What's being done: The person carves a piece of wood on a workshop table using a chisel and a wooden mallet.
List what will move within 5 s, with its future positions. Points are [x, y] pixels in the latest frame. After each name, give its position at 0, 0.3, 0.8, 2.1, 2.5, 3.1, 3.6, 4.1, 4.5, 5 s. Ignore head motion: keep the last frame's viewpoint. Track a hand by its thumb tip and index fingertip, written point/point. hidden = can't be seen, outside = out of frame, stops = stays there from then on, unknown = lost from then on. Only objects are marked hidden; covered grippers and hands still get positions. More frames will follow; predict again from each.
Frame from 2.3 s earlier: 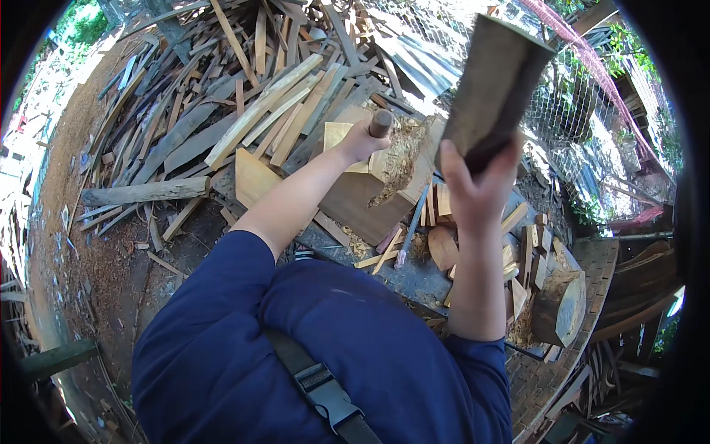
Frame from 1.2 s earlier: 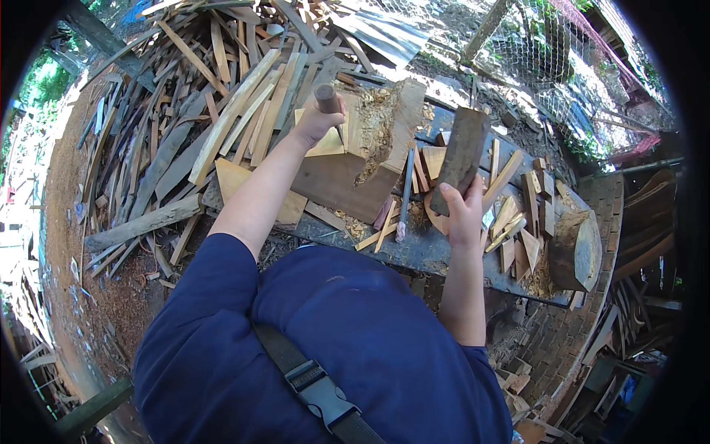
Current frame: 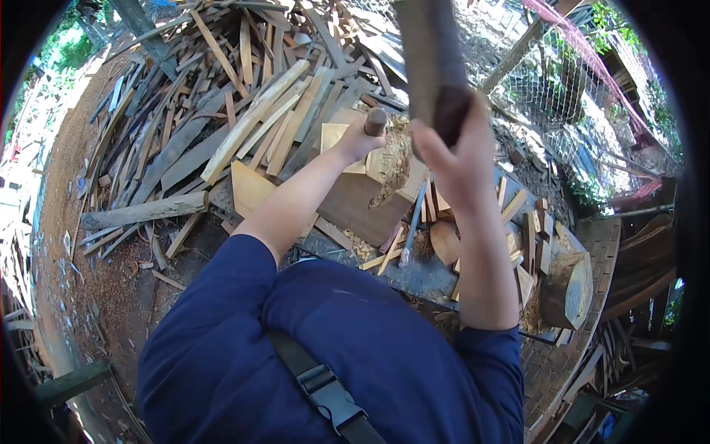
wooden-handled chisel: [375, 124] [375, 120] [373, 124] [365, 123] [363, 126] [381, 137] [389, 125] [387, 137] [381, 145] [367, 167]
dark wooden mallet block: [435, 67] [513, 80] [454, 60] [396, 83] [423, 141] [415, 145] [408, 148] stops
square yellow wood workpiece: [345, 149] [345, 149] [345, 149] [345, 149] [345, 149] [345, 149] [353, 153] [357, 156] stops
left hand: [386, 136]/[386, 129] [385, 136]/[382, 130] [385, 140]/[385, 130] [379, 134]/[381, 126] [374, 144]/[375, 134] [405, 141]/[395, 127] [354, 183]/[359, 152] [355, 186]/[367, 158] [355, 188]/[368, 159] unknown
right hand: [411, 125]/[432, 100] [415, 118]/[441, 90] [408, 138]/[433, 118] [404, 136]/[430, 111] [413, 165]/[430, 163] [394, 115]/[394, 120] [409, 112]/[407, 102] [396, 144]/[393, 138] [389, 159]/[390, 157] [364, 201]/[365, 182]

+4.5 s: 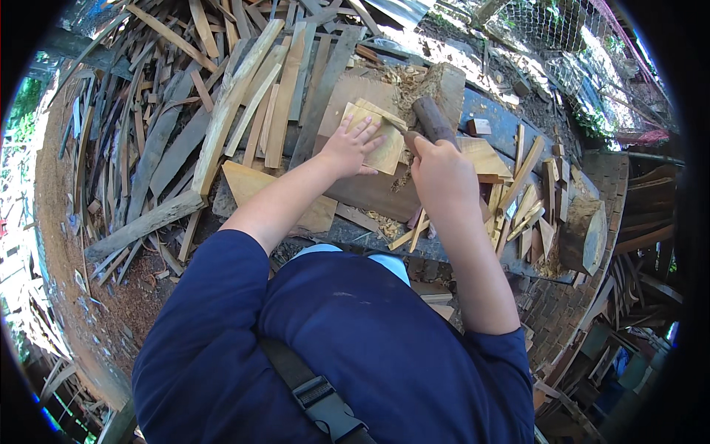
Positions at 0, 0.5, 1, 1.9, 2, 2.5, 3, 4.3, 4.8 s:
wooden-handled chisel: [413, 141] [395, 162] [444, 129] [448, 132] [448, 130] [429, 120] [410, 80] [399, 94] [415, 88]
dark wooden mallet block: [436, 124] [436, 124] [436, 124] [436, 124] [436, 124] [436, 124] [436, 129] [445, 114] [621, 131]
square yellow wood workpiece: [375, 137] [376, 137] [377, 137] [362, 124] [361, 125] stops
right hand: [426, 159]/[425, 155] [397, 204]/[395, 181] [461, 150]/[465, 135] [471, 128]/[471, 129] [471, 123]/[471, 125] [455, 88]/[462, 92] [447, 121]/[471, 109] [441, 137]/[449, 129] [529, 148]/[544, 114]

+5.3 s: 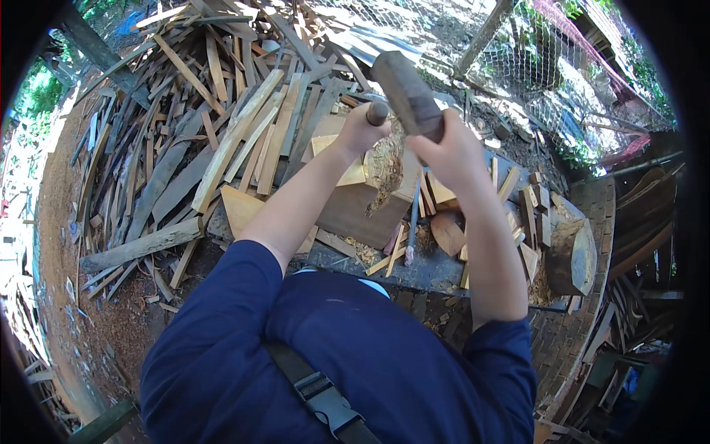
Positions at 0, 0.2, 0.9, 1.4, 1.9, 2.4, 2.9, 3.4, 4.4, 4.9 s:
wooden-handled chisel: [376, 117] [381, 117] [373, 124] [374, 116] [373, 116] [375, 116] [376, 116] [358, 118] [302, 154] [299, 152]
dark wooden mallet block: [409, 98] [472, 96] [394, 120] [427, 128] [553, 87] [361, 137] [478, 116] [372, 123] [436, 226] [402, 169]
left hand: [393, 127]/[390, 123] [392, 127]/[389, 122] [395, 125]/[393, 120] [389, 128]/[385, 120] [388, 127]/[383, 121] [388, 122]/[386, 119] [387, 123]/[387, 117] [378, 124]/[375, 117] [283, 150]/[277, 147] [273, 144]/[269, 140]
right hand: [420, 141]/[442, 126] [442, 133]/[470, 113] [406, 159]/[432, 135] [406, 165]/[430, 148] [442, 122]/[455, 102] [369, 161]/[379, 147] [410, 155]/[394, 128] [407, 151]/[403, 136] [440, 242]/[433, 241] [403, 182]/[403, 184]

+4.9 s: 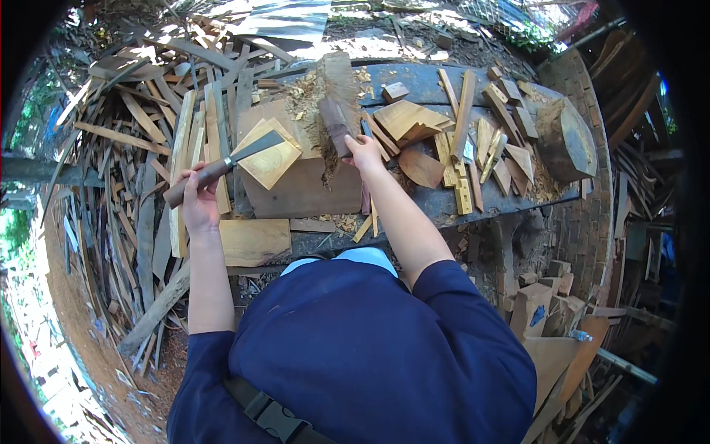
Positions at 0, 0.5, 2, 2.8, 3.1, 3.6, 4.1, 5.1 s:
wooden-handled chisel: [222, 168] [224, 158] [354, 171] [361, 190] [363, 201] [334, 224] [375, 169] [419, 143]
long brown wooden slat: [463, 115] [463, 115] [463, 115] [463, 115] [468, 114] [484, 125] [472, 139] [472, 139]
left hand: [194, 176]/[190, 173] [198, 162]/[193, 158] [340, 143]/[334, 139] [345, 163]/[339, 162] [346, 176]/[341, 178] [309, 197]/[305, 202] [363, 136]/[358, 137] [419, 110]/[415, 106]
right hand: [348, 138]/[351, 139] [397, 249]/[402, 247] [459, 207]/[469, 195] [462, 209]/[467, 195] [444, 159]/[460, 150] [476, 161]/[470, 156] [509, 179]/[525, 179] [477, 221]/[484, 212]

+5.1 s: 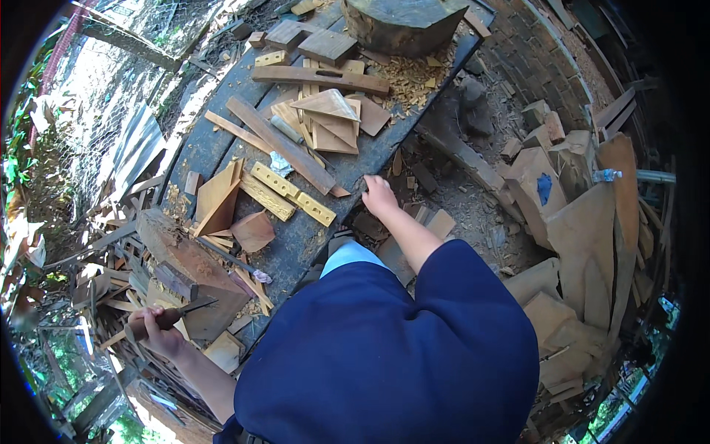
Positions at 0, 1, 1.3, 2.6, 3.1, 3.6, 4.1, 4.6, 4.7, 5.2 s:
wooden-handled chisel: [169, 317] [252, 212] [336, 117] [285, 205] [190, 319] [174, 385] [145, 345] stops
thick ridged wooden stick: [476, 22] [476, 22] [476, 22] [426, 73] [269, 243] [275, 258] [240, 280] [249, 283] stops
left hand: [145, 311]/[142, 313] [277, 218]/[264, 210] [357, 134]/[342, 129] [306, 211]/[292, 202] [202, 311]/[196, 308] [165, 389]/[164, 394] [140, 340]/[137, 343] [143, 337]/[139, 339] stops
right hand: [364, 194]/[367, 176] [465, 167]/[475, 159] [480, 71]/[496, 64] [430, 119]/[433, 108] [322, 243]/[313, 242] [330, 239]/[318, 238] [293, 273]/[283, 267] [299, 283]/[295, 278] [298, 283]/[293, 278] [298, 277]/[294, 272]

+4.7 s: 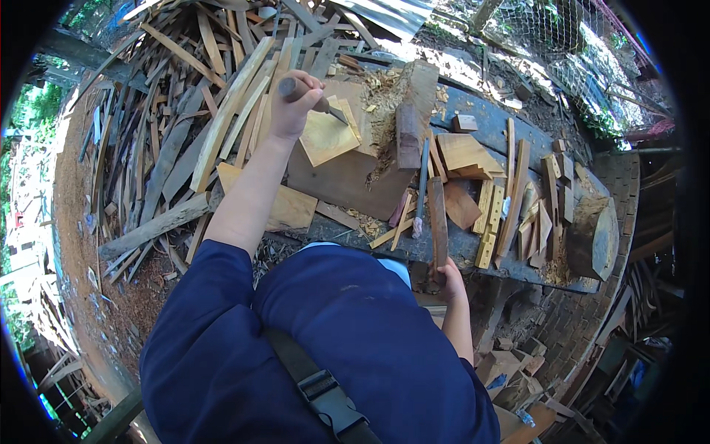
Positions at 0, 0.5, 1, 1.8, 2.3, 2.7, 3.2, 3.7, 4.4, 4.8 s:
wooden-handled chisel: [311, 100] [317, 105] [326, 98] [343, 88] [343, 87] [348, 83] [358, 81] [333, 90] [335, 93] [336, 86]
thick ridged wooden stick: [438, 228] [438, 229] [454, 225] [431, 89] [363, 100] [420, 12] [611, 250] [354, 102] [349, 66] [422, 165]
left hand: [319, 94]/[311, 86] [326, 99]/[318, 90] [344, 96]/[336, 90] [363, 95]/[355, 94] [373, 88]/[370, 82] [366, 93]/[360, 85] [375, 92]/[367, 88] [357, 95]/[351, 92] stops
right hand: [440, 269]/[434, 260] [444, 266]/[438, 258] [461, 254]/[451, 250] [405, 182]/[426, 142] [385, 187]/[417, 141] [411, 193]/[451, 100] [473, 214]/[517, 149] [382, 175]/[412, 143] [371, 159]/[407, 124] [425, 213]/[435, 179]

